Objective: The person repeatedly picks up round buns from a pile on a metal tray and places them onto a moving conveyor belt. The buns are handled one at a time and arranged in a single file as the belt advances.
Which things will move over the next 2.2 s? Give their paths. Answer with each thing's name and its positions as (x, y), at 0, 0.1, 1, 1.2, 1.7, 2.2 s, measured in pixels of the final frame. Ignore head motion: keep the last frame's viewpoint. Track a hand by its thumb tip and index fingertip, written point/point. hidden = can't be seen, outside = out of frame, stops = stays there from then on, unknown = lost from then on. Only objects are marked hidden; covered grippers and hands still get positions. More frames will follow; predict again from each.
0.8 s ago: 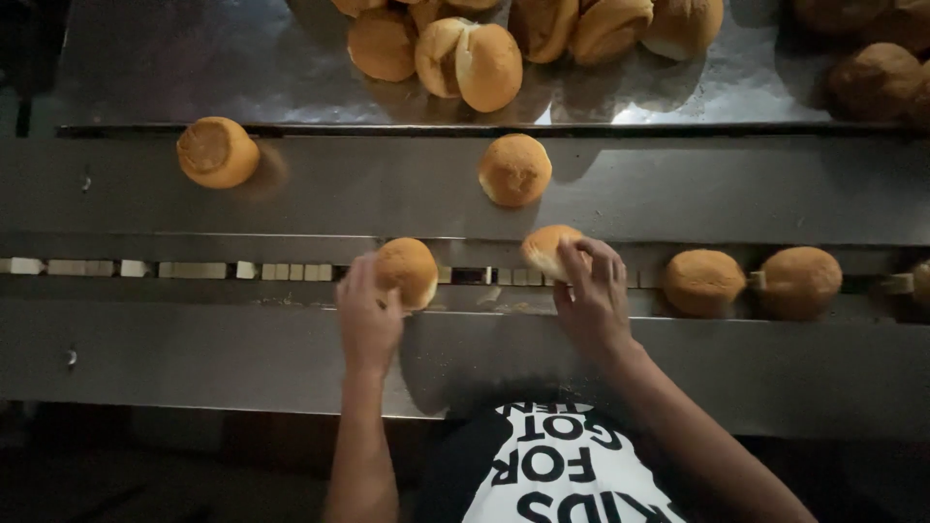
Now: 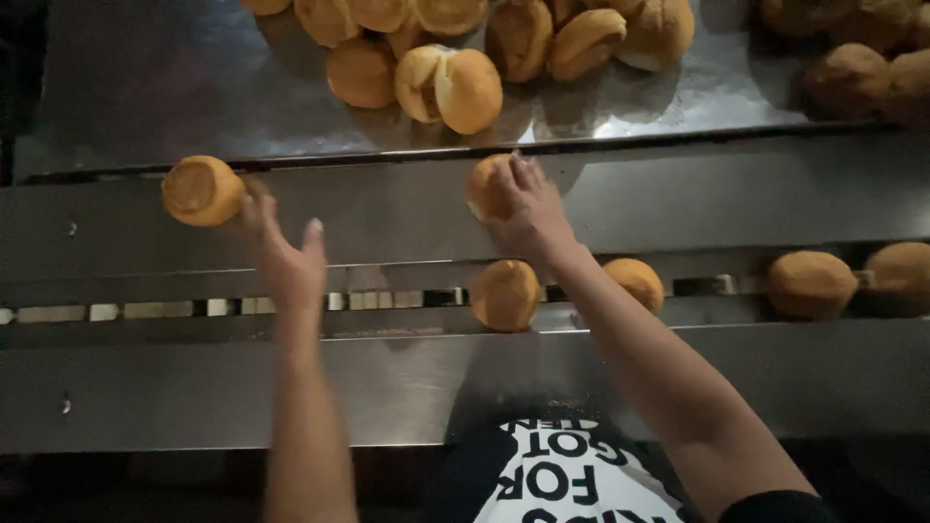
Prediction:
round golden bun: (497, 187) (464, 202) (551, 273) (704, 95) stops
round golden bun: (202, 190) (198, 187) (429, 294) (457, 292) stops
round golden bun: (362, 73) (362, 73) (362, 73) (362, 73) (362, 73) (396, 167)
split golden bun: (449, 89) (449, 89) (449, 89) (449, 89) (449, 89) (476, 204)
round golden bun: (519, 38) (519, 38) (519, 38) (519, 38) (519, 38) (528, 152)
flattish golden bun: (586, 44) (586, 44) (586, 44) (586, 44) (586, 44) (594, 149)
round golden bun: (657, 32) (657, 32) (657, 32) (657, 32) (654, 31) (647, 105)
left hand: (314, 220)/(264, 194) (275, 200)/(211, 172) (388, 294)/(390, 281) (400, 248)/(397, 234) (496, 21)/outside (461, 162)/(474, 99)
right hand: (484, 223)/(495, 165) (459, 238)/(456, 184) (540, 320)/(546, 274) (576, 295)/(589, 252) outside (604, 91)/(620, 62)

